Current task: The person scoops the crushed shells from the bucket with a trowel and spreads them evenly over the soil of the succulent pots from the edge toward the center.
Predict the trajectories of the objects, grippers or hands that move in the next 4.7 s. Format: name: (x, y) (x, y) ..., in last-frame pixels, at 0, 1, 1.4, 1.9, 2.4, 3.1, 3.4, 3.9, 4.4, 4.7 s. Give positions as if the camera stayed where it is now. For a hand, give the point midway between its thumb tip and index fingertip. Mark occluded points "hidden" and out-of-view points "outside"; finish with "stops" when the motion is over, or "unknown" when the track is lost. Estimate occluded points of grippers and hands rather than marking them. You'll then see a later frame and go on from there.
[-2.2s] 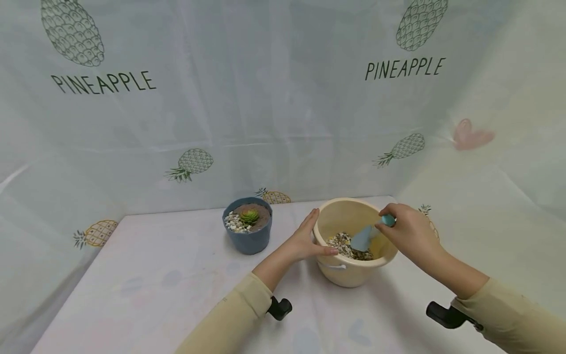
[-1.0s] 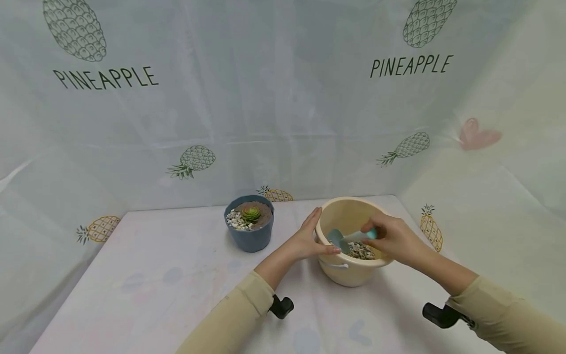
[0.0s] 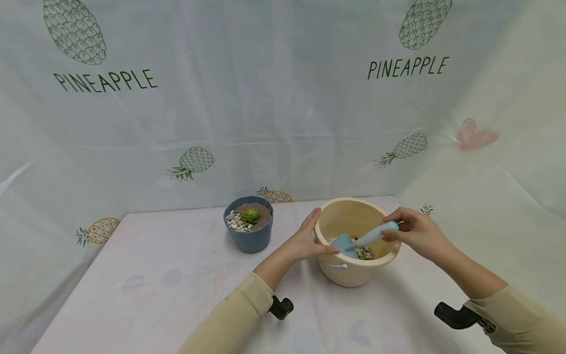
light blue trowel: (362, 240) (374, 231) (374, 224) (353, 209) (318, 202) (288, 203) (287, 203) (283, 204) (281, 204) (278, 205)
right hand: (387, 231) (411, 220) (414, 212) (394, 196) (352, 189) (320, 189) (319, 188) (313, 188) (310, 190) (307, 189)

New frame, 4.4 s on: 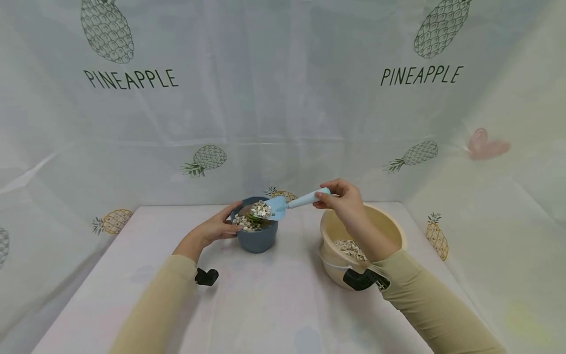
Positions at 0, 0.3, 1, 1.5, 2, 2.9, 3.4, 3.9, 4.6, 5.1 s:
light blue trowel: (291, 204) (289, 204) (278, 206) (279, 206) (271, 207) (267, 210) (265, 212) (261, 207) (267, 207) (284, 206)
left hand: (242, 215) (240, 219) (238, 220) (240, 218) (241, 219) (245, 225) stops
right hand: (320, 191) (317, 191) (305, 192) (306, 192) (295, 193) (286, 196) (281, 197) (276, 190) (282, 192) (303, 194)

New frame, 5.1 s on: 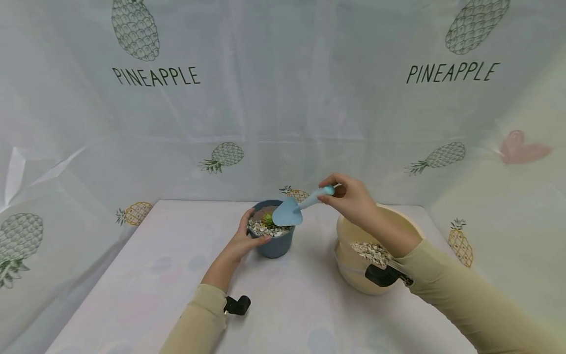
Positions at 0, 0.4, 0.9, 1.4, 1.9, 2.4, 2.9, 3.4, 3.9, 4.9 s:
light blue trowel: (302, 206) (333, 207) (385, 208) (412, 220) (409, 237) (394, 246) (387, 252) (390, 253) (390, 251) (391, 246)
right hand: (321, 194) (359, 198) (424, 203) (453, 219) (441, 236) (417, 248) (412, 258) (412, 248) (414, 241) (427, 236)

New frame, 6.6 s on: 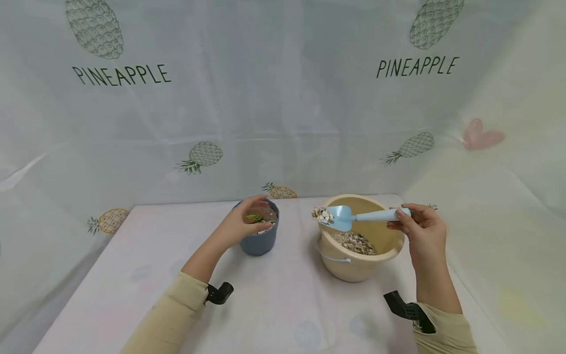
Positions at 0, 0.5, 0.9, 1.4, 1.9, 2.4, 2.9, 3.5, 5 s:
light blue trowel: (359, 217) (322, 213) (296, 212) (276, 204) (272, 206) (267, 208) (266, 207) (262, 207) (260, 203)
left hand: (269, 210) (236, 208) (235, 221) (238, 218) (243, 217) (244, 219) (245, 221) stops
right hand: (403, 210) (361, 203) (331, 199) (308, 191) (299, 191) (291, 190) (287, 187) (280, 186) (272, 182)

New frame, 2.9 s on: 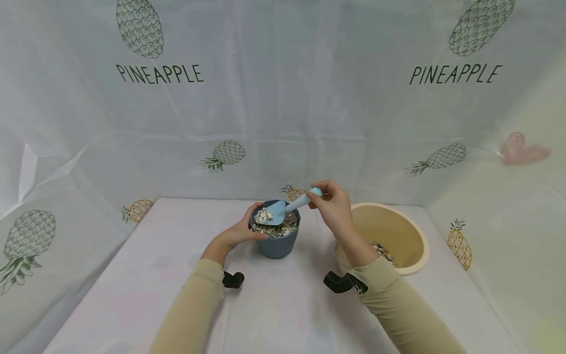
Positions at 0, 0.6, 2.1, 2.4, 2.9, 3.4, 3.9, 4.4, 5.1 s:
light blue trowel: (288, 208) (285, 209) (283, 205) (282, 203) (283, 200) (303, 197) (341, 196) (393, 206) (401, 245)
left hand: (265, 221) (266, 222) (268, 224) (268, 224) (268, 225) (266, 220) (285, 212) (334, 233) (359, 234)
right hand: (311, 190) (304, 189) (296, 184) (294, 183) (296, 180) (323, 176) (375, 181) (434, 199) (427, 239)

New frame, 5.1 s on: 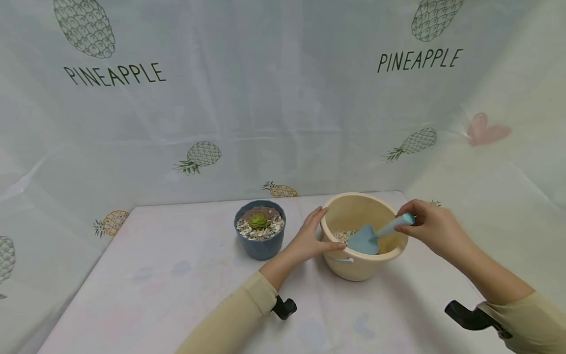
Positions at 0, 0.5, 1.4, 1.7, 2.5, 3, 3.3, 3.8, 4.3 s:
light blue trowel: (379, 233) (379, 225) (374, 235) (370, 240) (371, 237) (373, 235) (375, 233) (378, 228) (380, 221)
right hand: (402, 225) (398, 221) (394, 236) (391, 237) (397, 226) (406, 222) (410, 222) (416, 219) (420, 213)

